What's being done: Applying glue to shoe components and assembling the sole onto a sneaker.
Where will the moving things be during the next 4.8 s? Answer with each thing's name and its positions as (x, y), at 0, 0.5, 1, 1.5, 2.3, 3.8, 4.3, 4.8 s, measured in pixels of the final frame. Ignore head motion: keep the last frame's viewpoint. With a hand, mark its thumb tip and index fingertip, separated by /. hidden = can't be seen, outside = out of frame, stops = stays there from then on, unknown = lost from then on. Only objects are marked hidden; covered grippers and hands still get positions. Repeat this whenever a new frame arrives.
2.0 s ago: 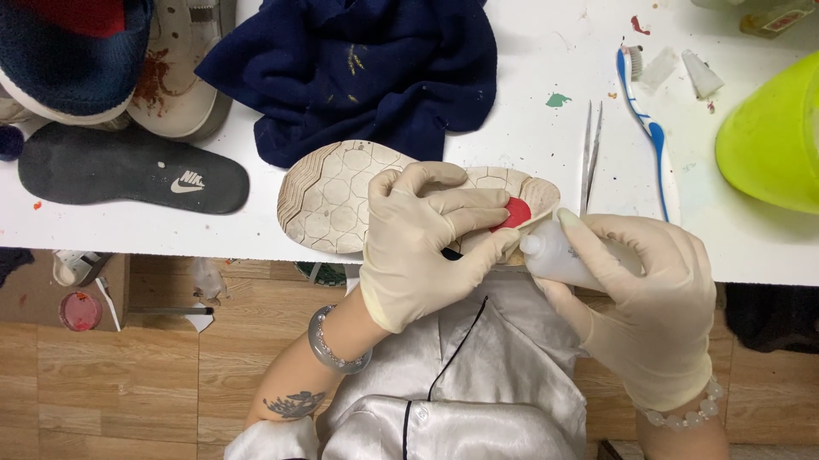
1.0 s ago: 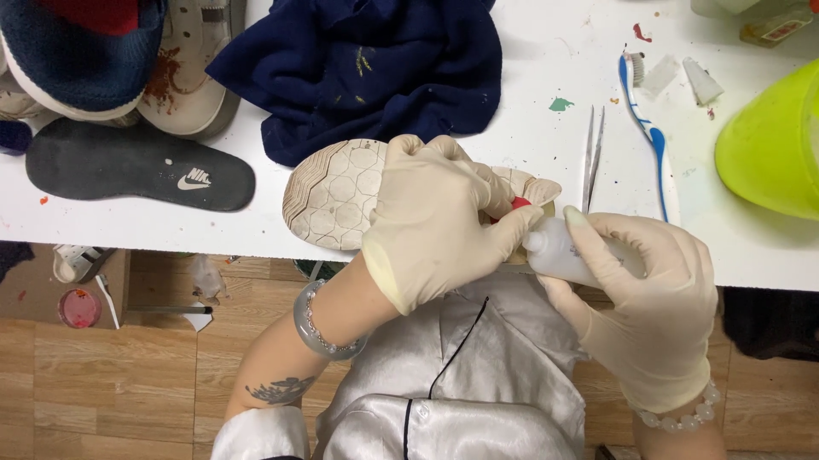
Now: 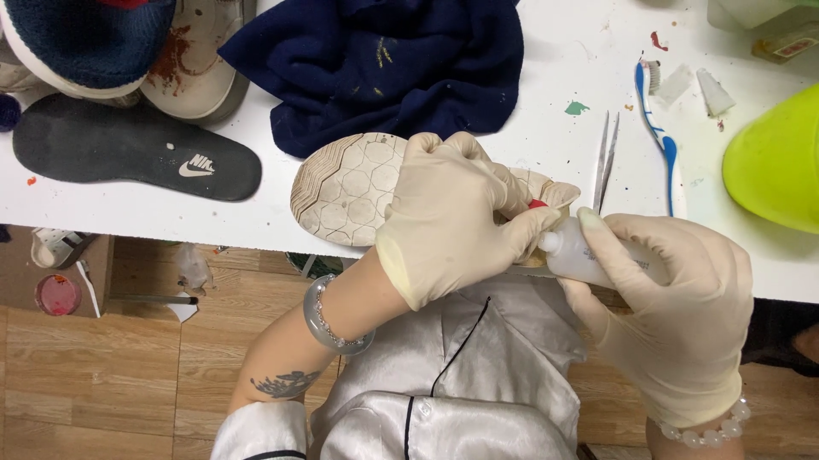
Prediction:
navy knit sneaker with white sole: (429, 199) (428, 199) (427, 199) (435, 202) (464, 203) stops
translucent plastic glue bottle: (601, 254) (601, 254) (600, 254) (616, 240) (614, 209) (617, 209) (616, 209) (629, 219)
right hand: (577, 260)/(579, 217) (575, 259)/(575, 221) (576, 257)/(575, 218) (587, 252)/(622, 203) (597, 211)/(609, 173) (605, 206)/(607, 173) (599, 209)/(609, 172) (599, 226)/(649, 184)

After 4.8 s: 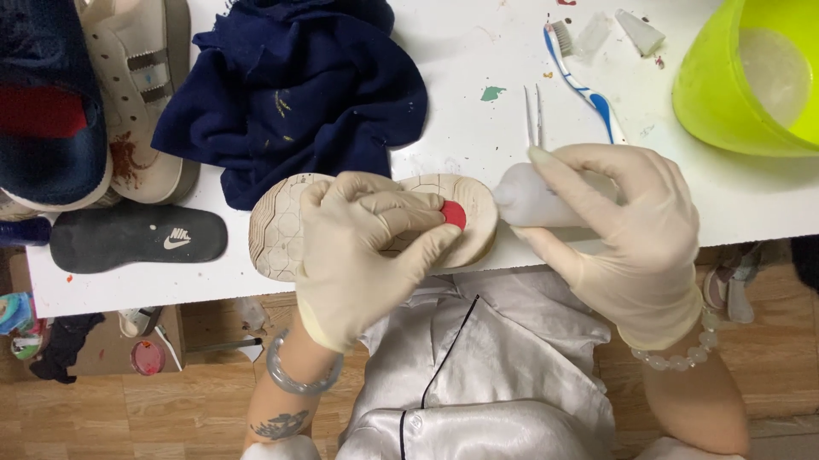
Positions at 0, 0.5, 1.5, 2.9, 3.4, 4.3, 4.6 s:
navy knit sneaker with white sole: (374, 225) (387, 219) (393, 217) (358, 201) (363, 193) (333, 150) (343, 162)
translucent plastic glue bottle: (548, 197) (644, 199) (676, 187) stops
left hand: (458, 231)/(442, 224) (470, 242)/(485, 193) (520, 288)/(511, 196) (374, 110)/(391, 95) (456, 203)/(452, 149) (498, 141)/(494, 135) (485, 140)/(487, 143)
right hand: (520, 211)/(540, 162) (613, 212)/(680, 159) (636, 200)/(756, 162) (599, 357)/(659, 335) (595, 357)/(640, 332) (593, 368)/(640, 346) (607, 372)/(648, 343)

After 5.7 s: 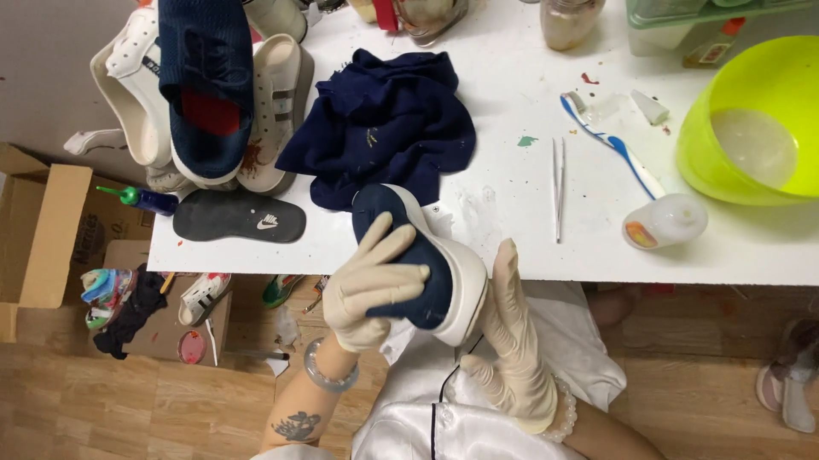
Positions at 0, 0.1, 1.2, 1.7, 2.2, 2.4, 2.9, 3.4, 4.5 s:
navy knit sneaker with white sole: (422, 262) (420, 266) (441, 273) (452, 264) (452, 252) (456, 253) (487, 250) (496, 271) (480, 275)
left hand: (380, 323)/(418, 286) (377, 334)/(419, 298) (375, 192)/(398, 182) (386, 224)/(411, 165) (431, 221)/(421, 161) (442, 228)/(423, 164) (490, 290)/(452, 190) (479, 303)/(463, 230) (481, 298)/(462, 229)
right hand: (466, 360)/(482, 291) (462, 365)/(480, 291) (461, 262)/(467, 167) (496, 218)/(470, 204) (480, 227)/(475, 181) (494, 229)/(480, 186) (560, 254)/(541, 216) (555, 270)/(528, 223) (508, 304)/(526, 229)

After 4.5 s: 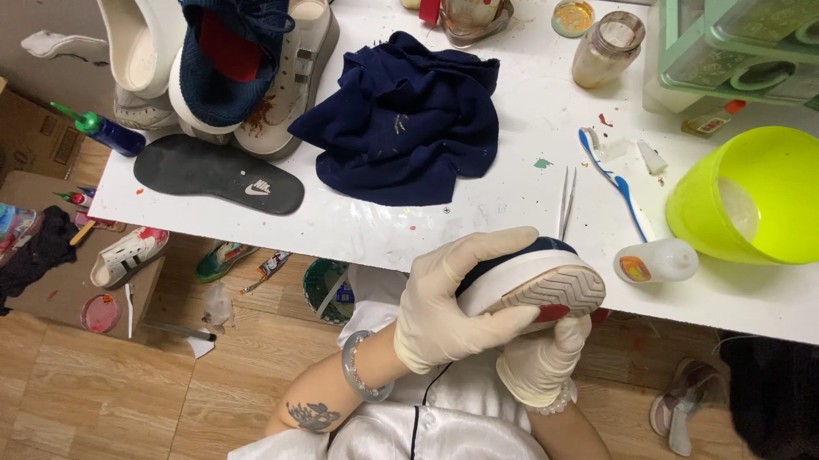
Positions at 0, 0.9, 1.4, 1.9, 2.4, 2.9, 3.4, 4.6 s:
navy knit sneaker with white sole: (527, 284) (538, 346) (543, 267) (508, 220) (512, 216) (514, 212) stops
left hand: (533, 306)/(523, 236) (561, 426)/(554, 336) (505, 335)/(547, 312) (474, 309)/(492, 281) (479, 321)/(498, 286) (477, 317)/(495, 279) (489, 306)/(503, 262) (485, 321)/(502, 267)
right hand: (540, 315)/(550, 246) (601, 386)/(573, 319) (570, 322)/(558, 315) (481, 319)/(493, 279) (482, 327)/(502, 285) (484, 326)/(501, 306) (490, 320)/(474, 310) (483, 320)/(504, 283)

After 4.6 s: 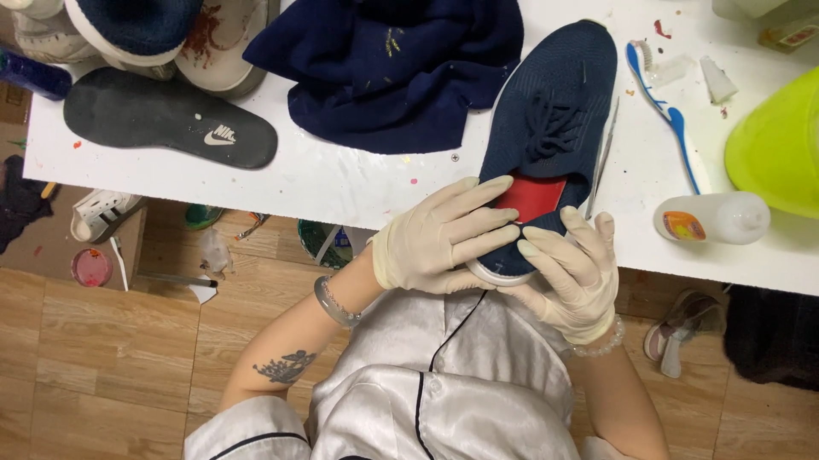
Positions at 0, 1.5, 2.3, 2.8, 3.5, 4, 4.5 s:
navy knit sneaker with white sole: (545, 153) (560, 175) (557, 166) (554, 168) (554, 166) (553, 181) (553, 187)
left hand: (501, 293)/(524, 232) (522, 294)/(548, 218) (523, 279)/(532, 207) (312, 270)/(420, 195) (461, 332)/(465, 177) (508, 281)/(532, 222) (506, 284)/(526, 219)
right hand: (496, 285)/(522, 245) (565, 296)/(587, 234) (523, 278)/(554, 238) (520, 286)/(558, 239) (521, 281)/(556, 240) (534, 298)/(564, 253) (543, 297)/(554, 248)

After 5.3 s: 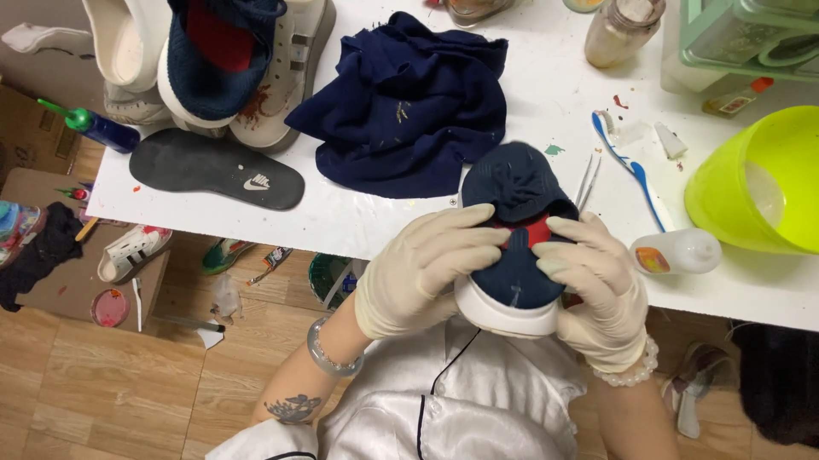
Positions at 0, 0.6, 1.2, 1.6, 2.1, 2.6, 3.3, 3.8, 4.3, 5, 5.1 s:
navy knit sneaker with white sole: (514, 236) (507, 205) (449, 225) (445, 262) (481, 243) (501, 227) (512, 227) (506, 229) (493, 227) (482, 229) (481, 229)
metal tweezers: (587, 183) (587, 183) (587, 183) (547, 199) (643, 375) (661, 336) (661, 333) (662, 330) (638, 345) (619, 274) (618, 272)
left hand: (480, 273)/(495, 252) (480, 334)/(504, 254) (436, 226)/(415, 236) (440, 282)/(420, 303) (528, 257)/(501, 286) (555, 241)/(526, 269) (543, 247)/(521, 270) (543, 257)/(516, 280) (551, 268)/(516, 287) (550, 279)/(509, 294) (551, 279)/(509, 294)
right hand: (561, 283)/(548, 268) (490, 322)/(500, 270) (554, 207)/(597, 188) (562, 220)/(572, 191) (671, 387)/(655, 388) (608, 383)/(597, 359) (580, 380)/(573, 347) (594, 383)/(582, 352) (588, 392)/(566, 353) (565, 350)/(554, 336) (566, 346)/(552, 333)

